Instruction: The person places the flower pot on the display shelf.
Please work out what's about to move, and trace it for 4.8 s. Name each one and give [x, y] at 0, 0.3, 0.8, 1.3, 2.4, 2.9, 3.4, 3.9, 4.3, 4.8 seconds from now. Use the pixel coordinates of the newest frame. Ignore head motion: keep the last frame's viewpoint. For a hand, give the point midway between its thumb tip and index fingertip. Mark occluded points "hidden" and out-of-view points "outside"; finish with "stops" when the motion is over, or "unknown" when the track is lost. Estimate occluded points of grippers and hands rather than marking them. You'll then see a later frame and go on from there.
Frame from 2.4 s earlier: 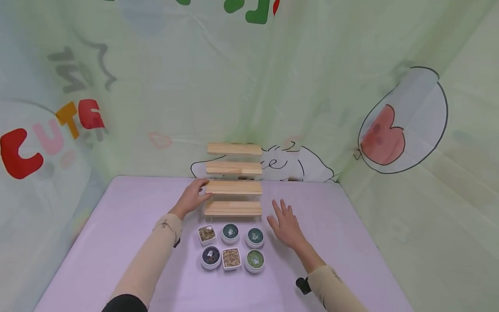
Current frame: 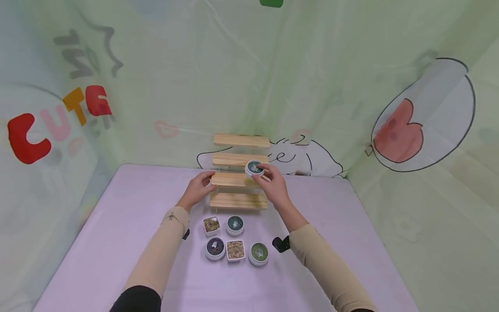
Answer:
round white pot with blue-teal filling: [254, 169] [249, 158] [240, 145] [235, 138] [232, 134] stops
right hand: [266, 171] [260, 159] [251, 145] [247, 137] [250, 135] [263, 170] [267, 227] [270, 253] stops

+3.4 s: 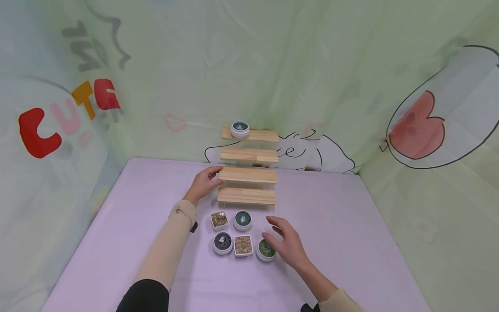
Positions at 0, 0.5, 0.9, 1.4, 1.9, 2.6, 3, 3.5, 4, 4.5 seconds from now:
round white pot with light green filling: [266, 250] [267, 249] [266, 249] [266, 246] [272, 213] [272, 159] [270, 142] [267, 137] [266, 133] [265, 131]
right hand: [276, 225] [278, 250] [278, 253] [277, 250] [283, 215] [284, 160] [281, 143] [277, 136] [276, 132] [276, 130]

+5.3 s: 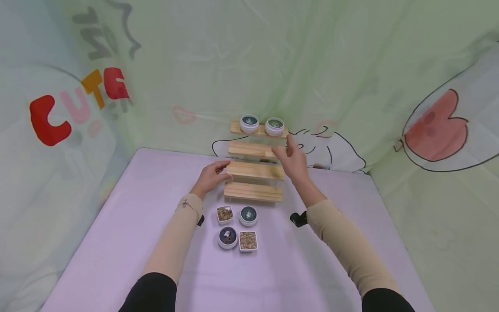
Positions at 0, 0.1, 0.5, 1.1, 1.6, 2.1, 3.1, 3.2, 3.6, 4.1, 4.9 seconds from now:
round white pot with dark green filling: [248, 215] [248, 215] [248, 215] [248, 215] [249, 215] [249, 215] [256, 197] [257, 193] [257, 168] [254, 151] [250, 145]
right hand: [292, 141] [290, 150] [280, 186] [268, 214] [262, 213] [261, 213] [269, 196] [270, 191] [271, 166] [267, 148] [262, 142]

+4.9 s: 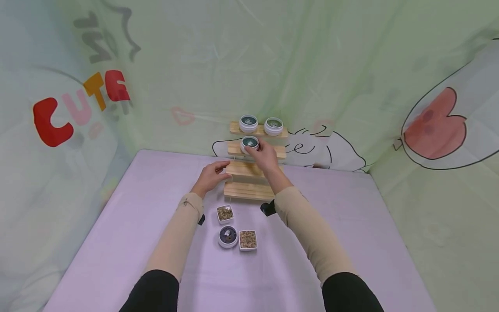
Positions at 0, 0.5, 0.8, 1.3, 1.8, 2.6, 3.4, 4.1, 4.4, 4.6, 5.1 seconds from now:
square white pot with tan pebbles: [248, 240] [248, 240] [248, 240] [248, 240] [248, 240] [248, 240] [247, 238] [264, 200] [272, 176] [272, 165] [274, 150]
right hand: [261, 142] [263, 143] [268, 151] [268, 184] [263, 221] [260, 236] [258, 235] [276, 199] [284, 174] [286, 163] [288, 148]

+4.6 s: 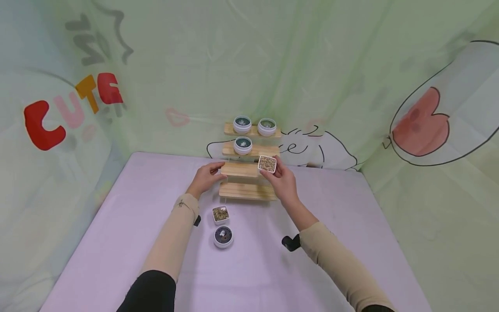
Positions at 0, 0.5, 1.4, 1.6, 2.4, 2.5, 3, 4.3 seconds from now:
square white pot with tan pebbles: [267, 165] [268, 151] [267, 146] stops
right hand: [280, 163] [281, 147] [277, 142] [280, 142] [263, 190] [257, 200] [240, 227] [237, 232]

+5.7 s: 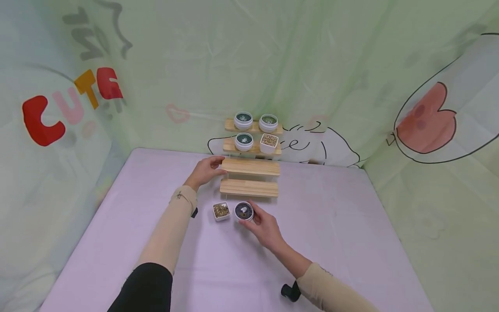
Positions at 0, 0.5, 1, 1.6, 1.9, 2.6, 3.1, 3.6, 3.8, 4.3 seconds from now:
round white pot with black filling: [244, 212] [264, 177] [266, 169] [266, 166] stops
right hand: [256, 209] [276, 175] [279, 166] [279, 163] [278, 162] [281, 175] [261, 196] [241, 206] [238, 208] [233, 208]

